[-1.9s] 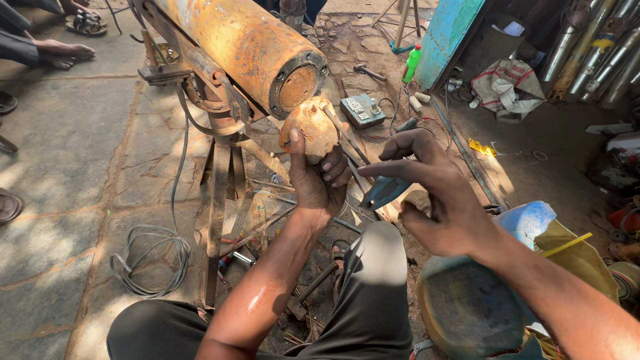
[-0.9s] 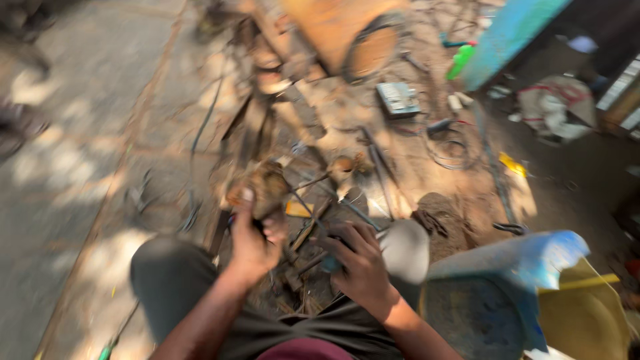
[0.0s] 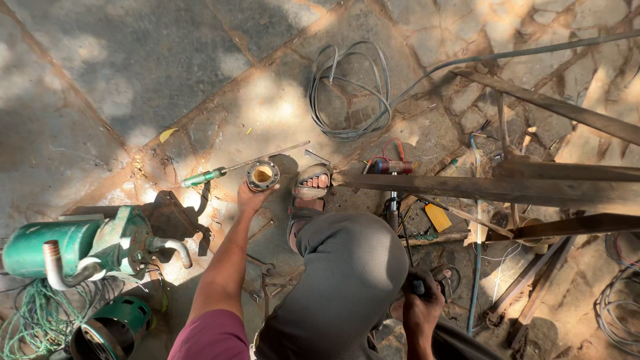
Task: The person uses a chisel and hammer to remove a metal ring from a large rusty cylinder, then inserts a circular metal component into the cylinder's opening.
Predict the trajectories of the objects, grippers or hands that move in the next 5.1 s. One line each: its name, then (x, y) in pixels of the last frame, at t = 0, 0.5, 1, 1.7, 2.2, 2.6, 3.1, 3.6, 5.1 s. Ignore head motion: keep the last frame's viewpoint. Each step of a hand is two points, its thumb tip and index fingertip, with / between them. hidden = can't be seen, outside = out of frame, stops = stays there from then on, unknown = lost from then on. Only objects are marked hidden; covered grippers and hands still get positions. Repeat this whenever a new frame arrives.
blue T-handle wrench: (411, 262) (397, 257) (433, 291) outside outside outside outside outside outside
left hand: (280, 184)/(263, 168) (259, 188)/(247, 185) (278, 166)/(265, 158) outside outside unknown
right hand: (404, 285)/(405, 273) (385, 273)/(388, 265) (424, 296)/(431, 289) outside outside outside outside outside outside

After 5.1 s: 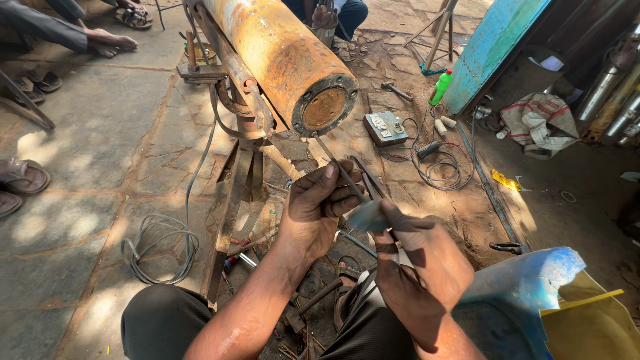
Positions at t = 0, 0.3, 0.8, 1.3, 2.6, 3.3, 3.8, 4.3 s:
blue T-handle wrench: (352, 184) (356, 186) (355, 194) (351, 185) (362, 180) (367, 181) stops
left hand: (331, 171)/(347, 167) (341, 169)/(355, 159) (338, 175)/(349, 172) (339, 176)/(351, 174) (320, 142)/(334, 139) (320, 135)/(332, 138) stops
right hand: (384, 235)/(392, 202) (391, 237)/(423, 212) (364, 252)/(393, 229) (351, 239)/(397, 210) (364, 192)/(372, 186) (364, 184)/(372, 173) (371, 183)/(377, 175) (365, 181)/(370, 168)

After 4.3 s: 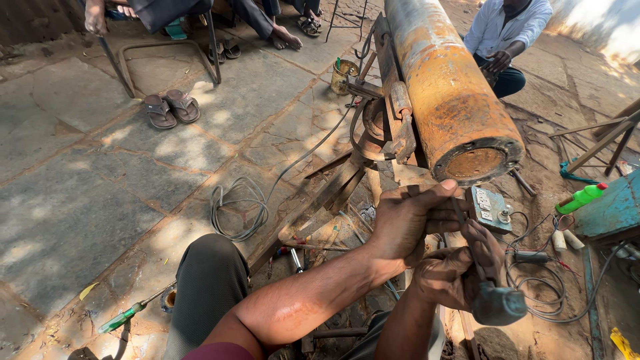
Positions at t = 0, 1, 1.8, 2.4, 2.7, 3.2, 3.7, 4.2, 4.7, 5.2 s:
blue T-handle wrench: (476, 255) (543, 287) (579, 296) (545, 230) (540, 224) (540, 222) (558, 252) (555, 242) (563, 238) (553, 249)
left hand: (450, 185)/(457, 193) (521, 221)/(535, 239) (464, 173)/(489, 193) (456, 143)/(468, 174) (459, 164)/(489, 193) (556, 214)/(555, 235) (538, 212)/(556, 219) (539, 212)/(570, 207) (537, 208)/(562, 204) (545, 207)/(554, 212)
right hand: (474, 255)/(483, 245) (535, 346)/(567, 285) (637, 264)/(590, 292) (544, 245)/(552, 283) (510, 285)/(530, 265) (556, 285)/(553, 260) (577, 309)/(603, 280) (582, 324)/(625, 294) (569, 306)/(605, 283) (605, 313)/(626, 295)

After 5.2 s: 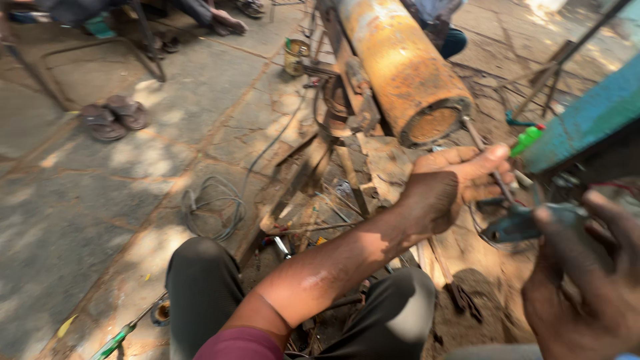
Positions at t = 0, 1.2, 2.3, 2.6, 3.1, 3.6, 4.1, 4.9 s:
blue T-handle wrench: (504, 187) (505, 190) (554, 232) (453, 185) (455, 186) (456, 164) (461, 170) (453, 170)
left hand: (493, 152)/(502, 155) (481, 151)/(491, 149) (459, 132)/(480, 135) (393, 175)/(406, 180) (365, 127)/(427, 156) (386, 110)/(461, 139) (410, 103)/(438, 135) (394, 104)/(446, 127)
right hand: (549, 231)/(562, 213) (513, 232)/(559, 210) (561, 273)/(567, 257) (464, 212)/(477, 201) (464, 201)/(466, 191) (509, 187)/(489, 224) (476, 183)/(477, 225) (448, 188)/(454, 223)

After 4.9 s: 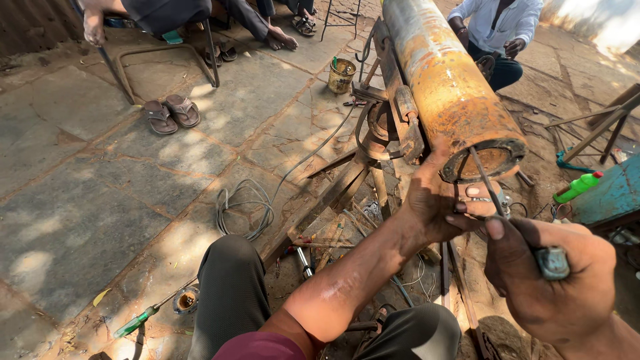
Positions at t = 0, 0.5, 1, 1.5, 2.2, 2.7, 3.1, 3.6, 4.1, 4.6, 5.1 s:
blue T-handle wrench: (500, 210) (494, 217) (534, 233) (506, 232) (498, 226) (503, 223) (503, 224) (504, 223) (503, 220) (516, 245) (372, 243)
left hand: (442, 136)/(495, 165) (450, 133)/(488, 159) (437, 184)/(451, 215) (480, 197)/(490, 198) (442, 183)/(449, 178) (481, 200)/(499, 180) (475, 200)/(495, 178) (476, 196)/(497, 176) (461, 169)/(492, 144) (480, 169)/(483, 162) (240, 227)/(235, 230)
right hand: (492, 228)/(495, 265) (463, 258)/(469, 252) (479, 279)/(594, 229) (522, 323)/(544, 342) (484, 215)/(503, 225) (495, 223)/(521, 215) (501, 223)/(517, 223) (502, 221)/(525, 216) (504, 218)/(526, 208) (505, 234)/(524, 230) (380, 255)/(387, 248)

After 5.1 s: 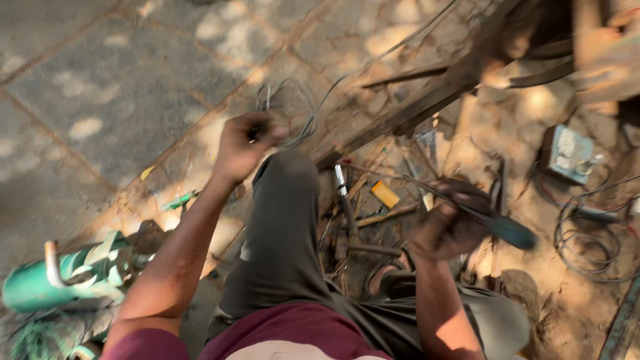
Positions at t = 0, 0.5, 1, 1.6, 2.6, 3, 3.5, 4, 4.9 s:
blue T-handle wrench: (465, 207) (331, 237) (312, 237) stops
short-handled heavy hammer: (362, 249) (362, 249) (360, 241) (355, 253) outside outside outside outside outside
rusty swivel pipe vise: outside outside outside outside (618, 23) outside stops
left hand: (283, 137)/(276, 139) (214, 190)/(217, 189) (216, 190)/(216, 188) (528, 189)/(591, 93) (507, 12)/outside (504, 19)/outside (516, 20)/outside (514, 20)/outside (511, 20)/outside
right hand: (448, 209)/(459, 203) (332, 254)/(336, 252) (343, 246)/(353, 238) (339, 236)/(345, 247) (581, 116)/(520, 105) (638, 85)/(545, 89) (614, 84)/(530, 99) (601, 92)/(527, 102) (615, 86)/(536, 89)

